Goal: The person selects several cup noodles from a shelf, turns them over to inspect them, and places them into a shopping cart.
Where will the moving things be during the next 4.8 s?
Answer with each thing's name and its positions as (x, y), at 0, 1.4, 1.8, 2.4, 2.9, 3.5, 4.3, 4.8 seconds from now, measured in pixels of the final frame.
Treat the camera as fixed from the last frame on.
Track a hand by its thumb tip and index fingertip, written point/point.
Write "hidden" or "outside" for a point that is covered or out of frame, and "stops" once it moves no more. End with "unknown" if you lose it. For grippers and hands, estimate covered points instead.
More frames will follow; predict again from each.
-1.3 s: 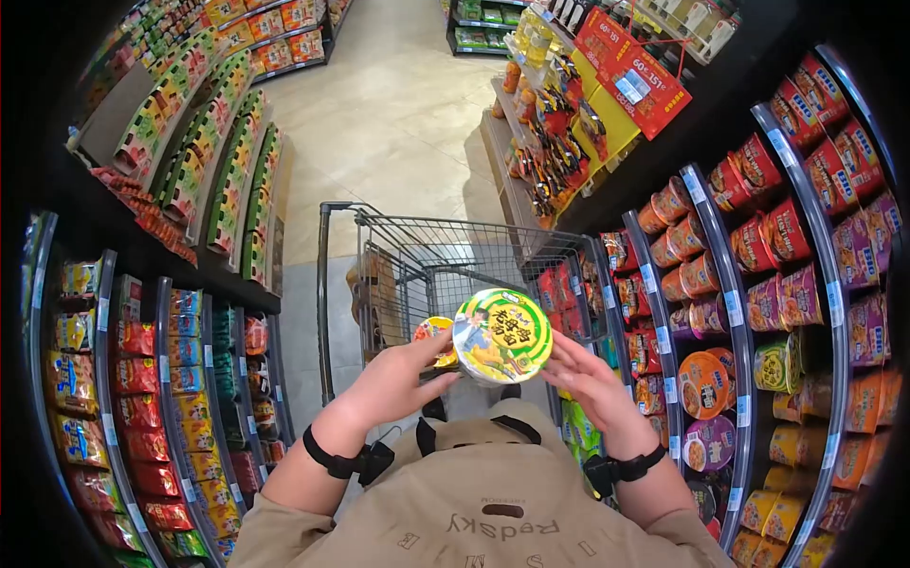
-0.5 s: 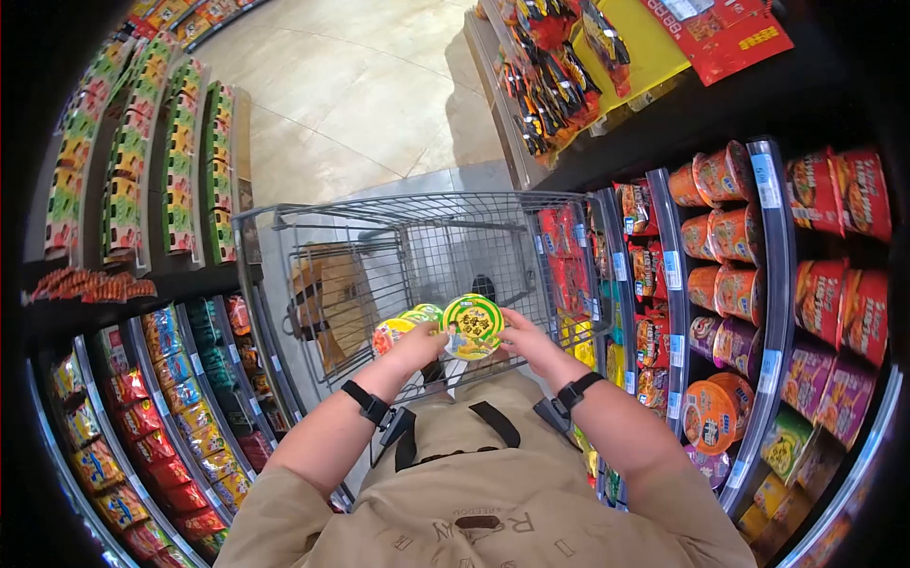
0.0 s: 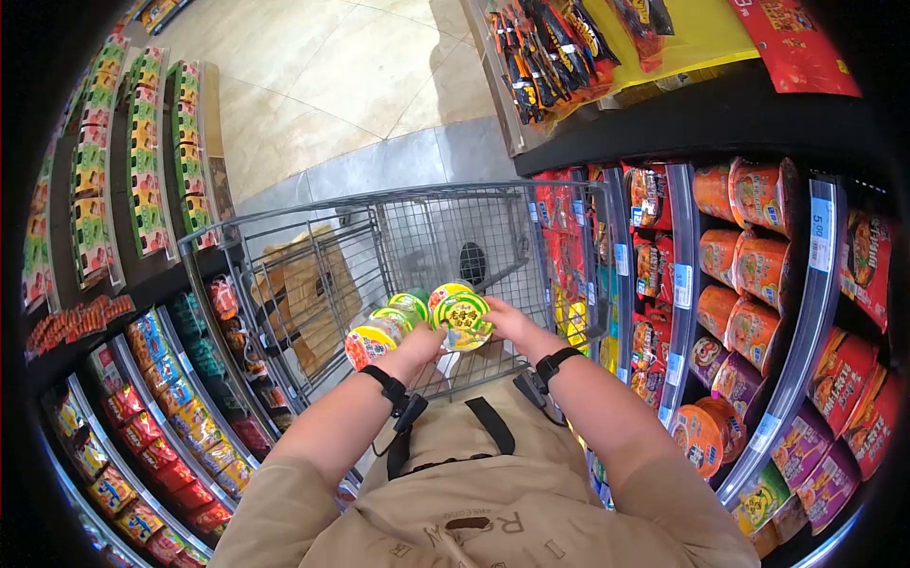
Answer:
green and yellow cup noodles: (761, 498) (761, 498) (761, 498) (761, 498) (769, 496) (760, 512) (668, 565) (401, 552)
left hand: (450, 330)/(446, 333) (332, 404)/(339, 393) (369, 428)/(378, 415) (661, 494)/(675, 479) (751, 521)/(783, 492) (735, 539)/(770, 510) outside (351, 560)/(331, 528)
right hand: (479, 317)/(473, 300) (557, 457)/(555, 443) (591, 470)/(588, 458) (679, 544)/(689, 532) (732, 555)/(746, 535) (721, 566)/(735, 550) outside outside

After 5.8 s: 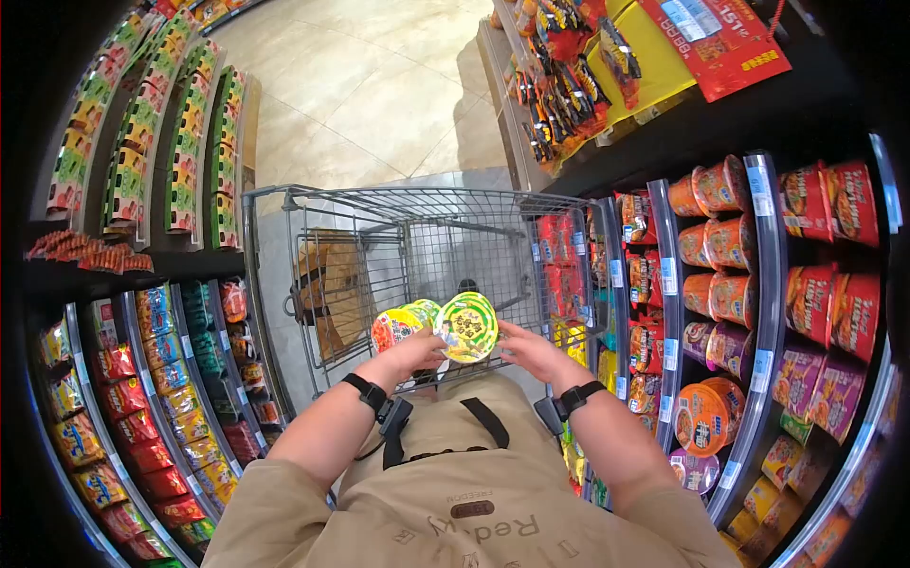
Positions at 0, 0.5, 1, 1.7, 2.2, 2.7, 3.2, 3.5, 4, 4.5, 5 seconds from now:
yellow tomato beef cup noodles: (397, 331) (397, 331) (395, 335) (384, 343) (380, 434) (485, 472) (647, 546) (708, 551) (734, 537) (730, 528) (732, 529)
left hand: (445, 342)/(446, 335) (448, 341)/(447, 339) (373, 323)/(370, 312) (348, 356)/(346, 329) (352, 491)/(320, 407) (462, 470)/(478, 415) outside/(669, 529) outside/(731, 538) (715, 556)/(743, 531) (718, 540)/(747, 516) (719, 539)/(746, 521)
right hand: (500, 342)/(492, 321) (500, 331)/(493, 317) (448, 318)/(441, 308) (403, 325)/(413, 323) (421, 424)/(412, 423) (518, 515)/(510, 476) outside/(662, 544) outside outside/(720, 558) outside/(721, 549) outside/(720, 550)

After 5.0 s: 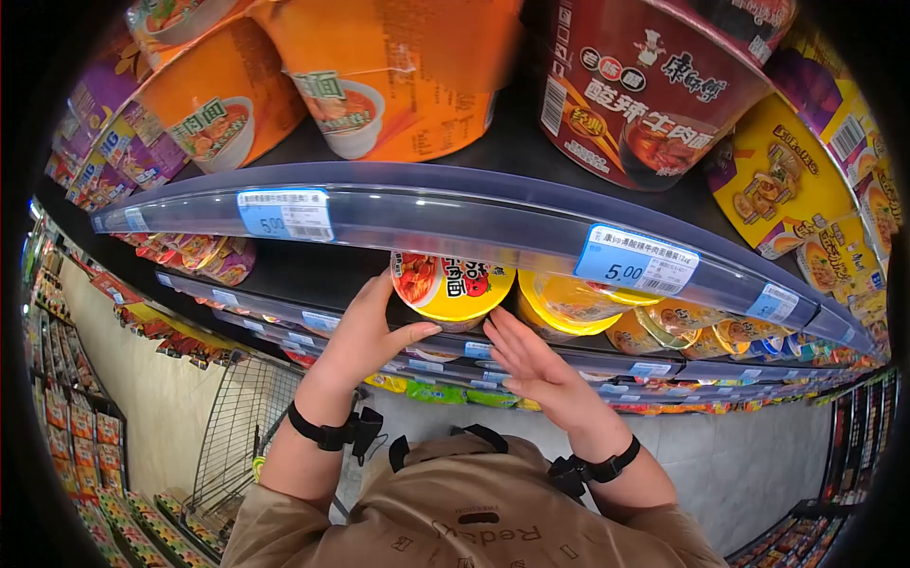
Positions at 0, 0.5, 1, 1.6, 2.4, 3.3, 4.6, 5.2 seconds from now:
green and yellow cup noodles: (265, 472) (265, 472) (265, 472) (265, 472) (265, 472) (231, 466) (237, 519) (285, 418)
left hand: (434, 333)/(415, 268) (404, 348)/(377, 275) (228, 462)/(227, 452) outside (250, 524)/(250, 516) (231, 494)/(223, 479) (243, 545)/(222, 511) (276, 462)/(261, 399)
right hand: (509, 389)/(500, 312) (514, 388)/(508, 323) (374, 445)/(359, 430) (236, 510)/(235, 508) (267, 466)/(272, 457) (232, 449)/(238, 453) (249, 527)/(243, 507) (337, 471)/(326, 414)

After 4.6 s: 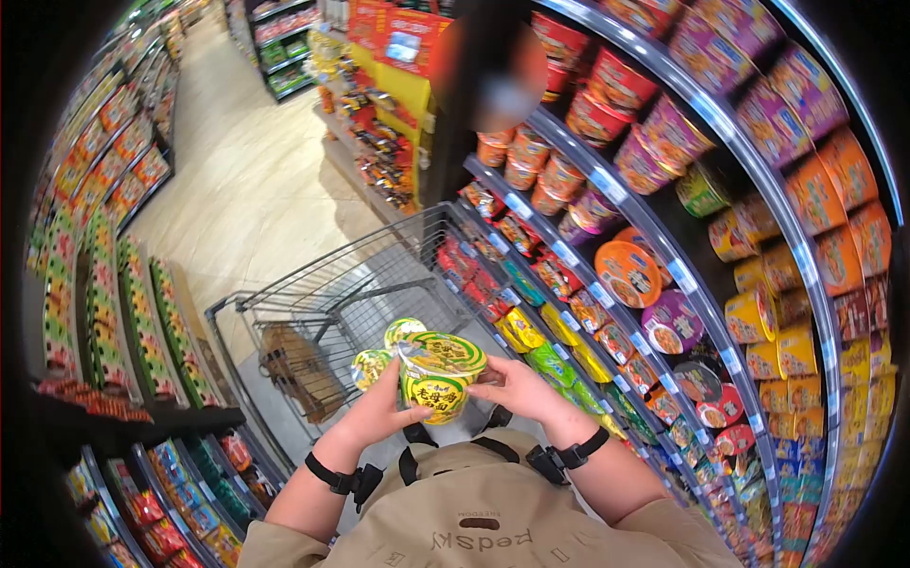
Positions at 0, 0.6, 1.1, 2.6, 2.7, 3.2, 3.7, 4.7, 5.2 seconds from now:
green and yellow cup noodles: (439, 373) (662, 317) (716, 285) (693, 217) stops
left hand: (429, 410)/(409, 351) (658, 344)/(640, 288) (715, 321)/(697, 268) (677, 233)/(678, 185) (672, 239)/(676, 192) (627, 314)/(637, 293) (520, 368)/(526, 341) (286, 449)/(280, 425) (336, 371)/(339, 349)
right hand: (469, 391)/(461, 363) (687, 375)/(688, 334) (734, 349)/(735, 305) (721, 270)/(730, 242) (727, 277)/(733, 249) (699, 338)/(688, 324) (656, 357)/(641, 346) (431, 386)/(417, 379) (419, 320)/(417, 315)

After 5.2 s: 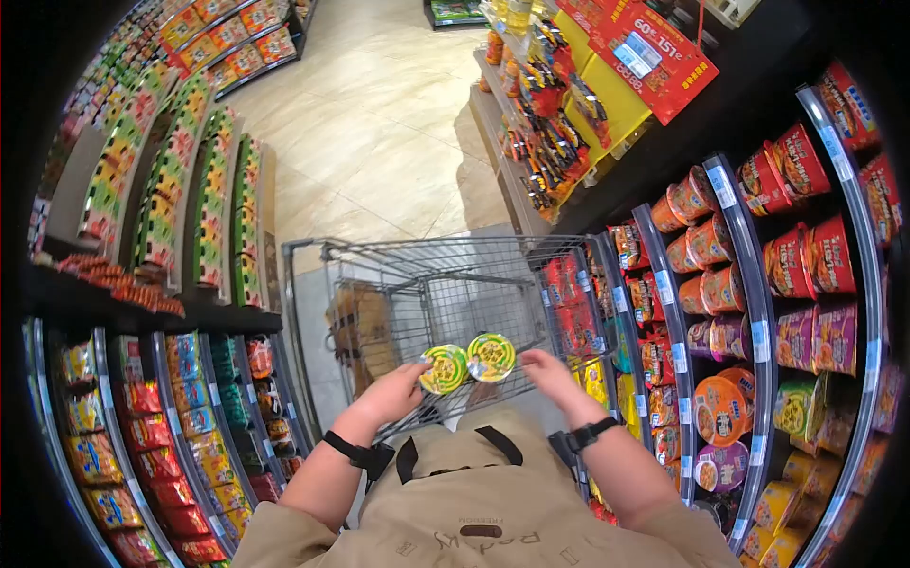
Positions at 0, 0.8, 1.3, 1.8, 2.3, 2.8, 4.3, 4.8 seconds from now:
green and yellow cup noodles: (491, 358) (493, 351) (493, 341) (422, 396) (432, 464) (640, 493) (785, 465) (786, 460)
left hand: (416, 389)/(428, 365) (476, 355)/(465, 351) (452, 364)/(452, 324) (395, 447)/(362, 368) (402, 488)/(391, 418) (608, 507)/(638, 459) (768, 484)/(800, 445) (769, 478)/(798, 440)
right hand: (522, 366)/(520, 355) (500, 360)/(500, 352) (513, 334)/(516, 329) (466, 408)/(454, 401) (462, 512)/(473, 459) (638, 547)/(662, 503) (761, 519)/(788, 493) (758, 523)/(786, 495)

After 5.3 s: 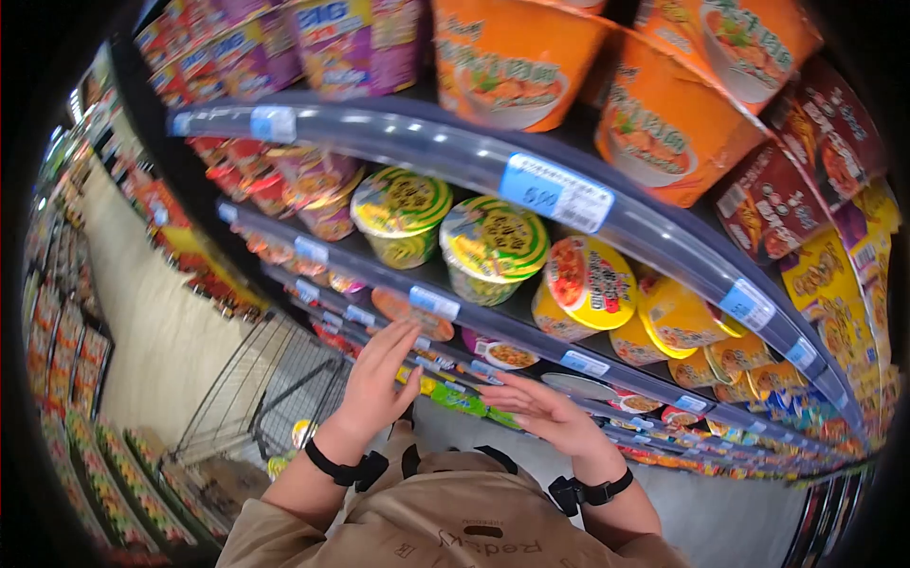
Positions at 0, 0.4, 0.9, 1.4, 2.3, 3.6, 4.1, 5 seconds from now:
green and yellow cup noodles: (279, 467) (279, 467) (279, 467) (279, 467) (279, 467) (214, 477) (216, 525) (365, 447)
left hand: (416, 370)/(416, 327) (328, 445)/(326, 422) (242, 520)/(231, 505) outside/(190, 562) (216, 496)/(209, 484) (209, 497)/(192, 469) (217, 543)/(199, 502) (355, 488)/(326, 410)
right hand: (514, 424)/(499, 372) (484, 452)/(463, 429) (380, 491)/(364, 475) (254, 533)/(247, 523) (252, 463)/(254, 461) (225, 460)/(231, 467) (230, 544)/(234, 525) (421, 514)/(420, 451)

